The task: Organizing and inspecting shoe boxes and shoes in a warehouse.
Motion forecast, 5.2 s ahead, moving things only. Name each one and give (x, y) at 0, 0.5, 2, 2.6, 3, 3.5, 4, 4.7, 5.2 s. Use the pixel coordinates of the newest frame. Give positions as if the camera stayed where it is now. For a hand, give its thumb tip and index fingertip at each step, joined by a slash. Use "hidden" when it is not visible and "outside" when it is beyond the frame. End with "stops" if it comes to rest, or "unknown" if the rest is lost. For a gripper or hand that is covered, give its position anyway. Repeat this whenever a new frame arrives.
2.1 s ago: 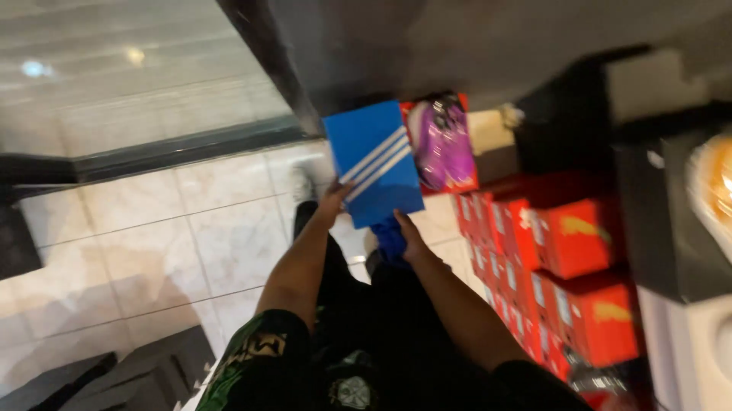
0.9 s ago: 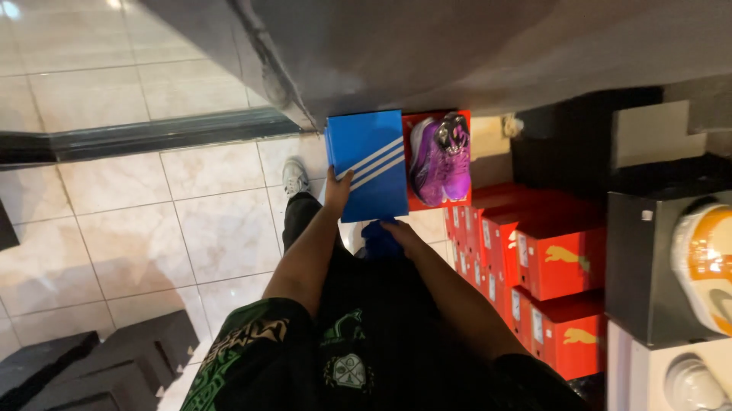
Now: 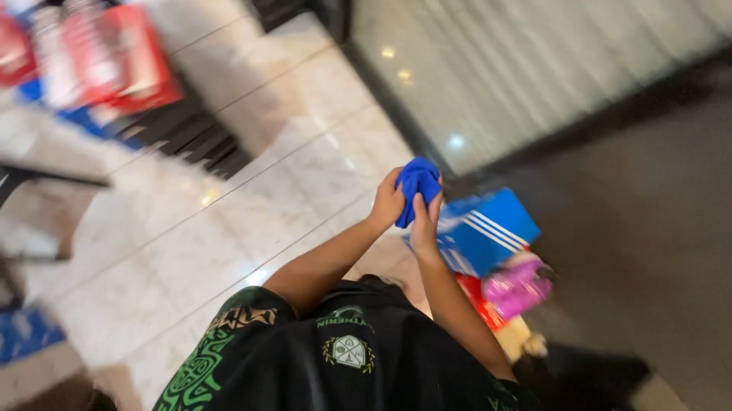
blue cloth: (417, 187) (172, 207) outside outside outside outside outside outside (77, 29)
pink and white sneaker with dark swoosh: (94, 48) (94, 48) (9, 27) outside outside outside outside (5, 3) (7, 17)
left hand: (406, 179)/(414, 175) (145, 209)/(148, 196) outside outside outside outside outside outside outside/(15, 12)
right hand: (419, 197)/(443, 180) (200, 223)/(198, 210) (12, 23)/outside outside (48, 32)/(49, 15) outside outside outside (97, 33)/outside

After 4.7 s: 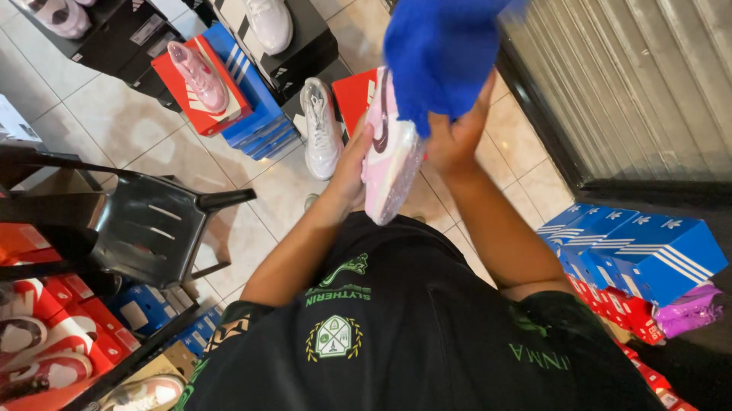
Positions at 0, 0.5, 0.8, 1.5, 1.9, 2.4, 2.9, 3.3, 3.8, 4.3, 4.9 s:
blue cloth: (440, 51) (391, 133) (384, 80) (348, 80) (370, 86) (394, 59) (422, 133) (433, 190) (429, 132) (380, 127) (373, 143)
pink and white sneaker with dark swoosh: (390, 148) (324, 125) (364, 140) (394, 147) (393, 153) (394, 147) (394, 145) (393, 147) (387, 119) (389, 116) (380, 129)
red Nike shoe box: (356, 100) (356, 100) (356, 100) (356, 100) (356, 100) (356, 100) (356, 100) (356, 100) (356, 100) (356, 100) (391, 111)
left hand: (371, 126)/(382, 105) (305, 125)/(315, 110) (362, 151)/(351, 127) (405, 161)/(382, 138) (403, 161)/(379, 139) (401, 152)/(378, 134) (401, 146)/(379, 130) (401, 143)/(379, 129) (398, 122)/(369, 111) (371, 138)/(347, 121) (347, 140)/(338, 129)
right hand: (415, 107)/(458, 80) (415, 138)/(413, 93) (383, 123)/(393, 82) (373, 99)/(354, 81) (362, 83)/(353, 62) (414, 88)/(406, 69) (434, 128)/(426, 121) (436, 184)/(429, 172) (451, 115)/(432, 98) (419, 93)/(410, 83) (405, 117)/(411, 99)

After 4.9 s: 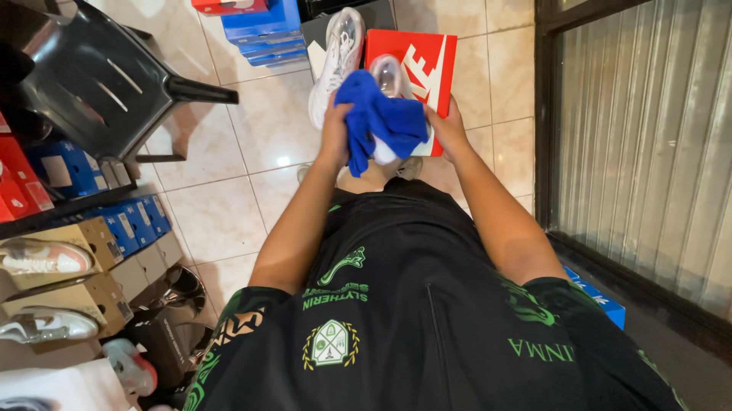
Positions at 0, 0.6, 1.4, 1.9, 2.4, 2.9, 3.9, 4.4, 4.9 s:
blue cloth: (377, 118) (355, 118) (388, 153) (436, 36) (364, 107) (403, 133) (461, 313) (515, 364) (561, 324)
pink and white sneaker with dark swoosh: (392, 103) (435, 111) (454, 135) (434, 155) (467, 137) (501, 137) (528, 395) outside (602, 373)
red Nike shoe box: (412, 91) (438, 98) (448, 113) (424, 135) (453, 130) (488, 124) (514, 360) (547, 394) (583, 352)
left hand: (352, 102)/(348, 83) (353, 101)/(344, 73) (367, 124)/(371, 98) (428, 33)/(449, 20) (365, 85)/(383, 67) (429, 143)/(417, 106) (489, 337)/(487, 308) (536, 383)/(531, 359) (574, 340)/(571, 322)
right hand: (423, 104)/(438, 87) (453, 116)/(464, 99) (470, 131)/(479, 109) (452, 157)/(454, 123) (476, 149)/(483, 127) (497, 152)/(517, 134) (500, 410)/(528, 406) (535, 401)/(548, 410) (569, 356)/(584, 367)

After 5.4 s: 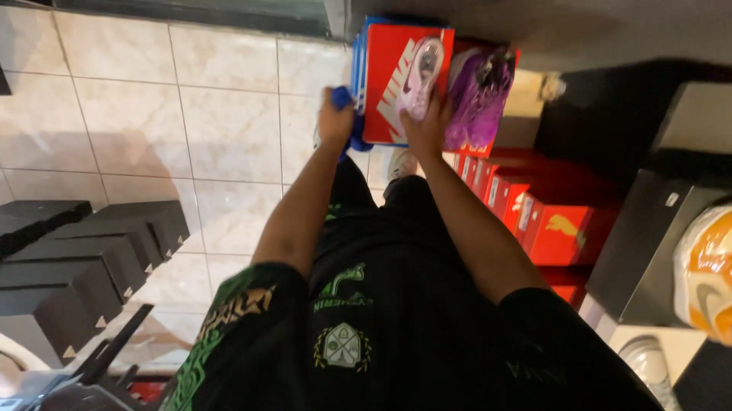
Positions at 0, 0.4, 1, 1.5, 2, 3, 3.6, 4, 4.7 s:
blue cloth: (348, 118) (340, 165) (359, 142) (358, 145) (389, 127) (240, 354) outside outside outside
pink and white sneaker with dark swoosh: (421, 79) (422, 75) (419, 69) (404, 68) (407, 68) (399, 89) stops
left hand: (357, 104)/(346, 96) (364, 134)/(349, 138) (369, 116)/(359, 96) (369, 115)/(357, 99) (400, 102)/(390, 77) (212, 380)/(198, 368) outside outside outside
right hand: (406, 111)/(437, 82) (407, 110)/(434, 75) (402, 103)/(432, 71) (386, 98)/(421, 71) (395, 133)/(425, 77) (251, 341)/(221, 318) outside outside outside

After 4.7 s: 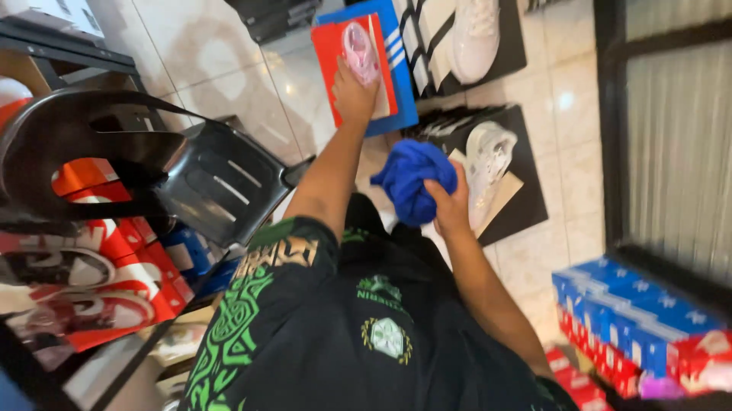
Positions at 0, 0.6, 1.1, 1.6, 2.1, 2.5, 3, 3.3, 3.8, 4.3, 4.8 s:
blue cloth: (414, 179) (396, 118) (504, 157) (491, 233) (482, 158) (421, 113) (437, 122) (396, 125) (452, 221) (465, 158) (449, 140)
small pink sneaker with bright pink swoosh: (360, 54) (380, 146) (484, 189) (514, 212) (431, 203) (361, 98) (382, 100) (392, 42) (446, 172) (431, 101) outside
left hand: (378, 78)/(341, 58) (383, 146)/(377, 104) (434, 161)/(447, 127) (464, 198)/(451, 155) (426, 219)/(409, 133) (361, 87)/(354, 41) (326, 79)/(390, 63) (352, 73)/(398, 50) (432, 167)/(413, 140) (443, 99)/(408, 64) outside
right hand: (428, 187)/(439, 163) (377, 150)/(378, 118) (476, 228)/(488, 181) (458, 278)/(476, 251) (510, 132)/(495, 103) (422, 126)/(443, 96) (420, 144)/(439, 112) (375, 195)/(378, 166) (454, 215)/(455, 193) (456, 150)/(472, 133) (456, 135)/(466, 123)

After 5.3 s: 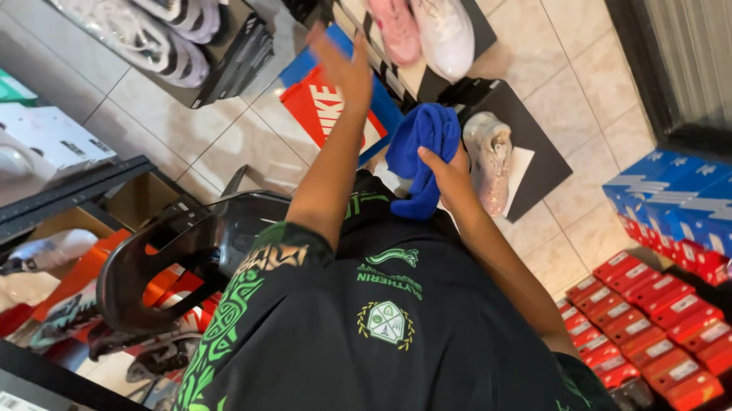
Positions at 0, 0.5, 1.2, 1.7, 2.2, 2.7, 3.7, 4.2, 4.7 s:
blue cloth: (421, 154) (403, 153) (475, 183) (543, 248) (531, 293) (527, 224) (592, 301) (559, 267) (580, 214)
small red Nike shoe box: (326, 112) (335, 116) (445, 232) (473, 283) (429, 216) (445, 220) (521, 251) (467, 236) (467, 207)
left hand: (359, 38)/(319, 29) (328, 115)/(300, 120) (423, 238)/(383, 198) (443, 289)/(436, 230) (369, 214)/(382, 186) (394, 223)/(413, 197) (418, 292)/(407, 215) (407, 243)/(389, 215) (412, 229)/(393, 208)
right hand: (423, 153)/(430, 130) (397, 149)/(411, 124) (477, 196)/(484, 168) (541, 253)/(520, 218) (467, 295)/(460, 248) (517, 252)/(557, 233) (588, 296)/(609, 247) (515, 275)/(550, 259) (521, 232)/(560, 216)

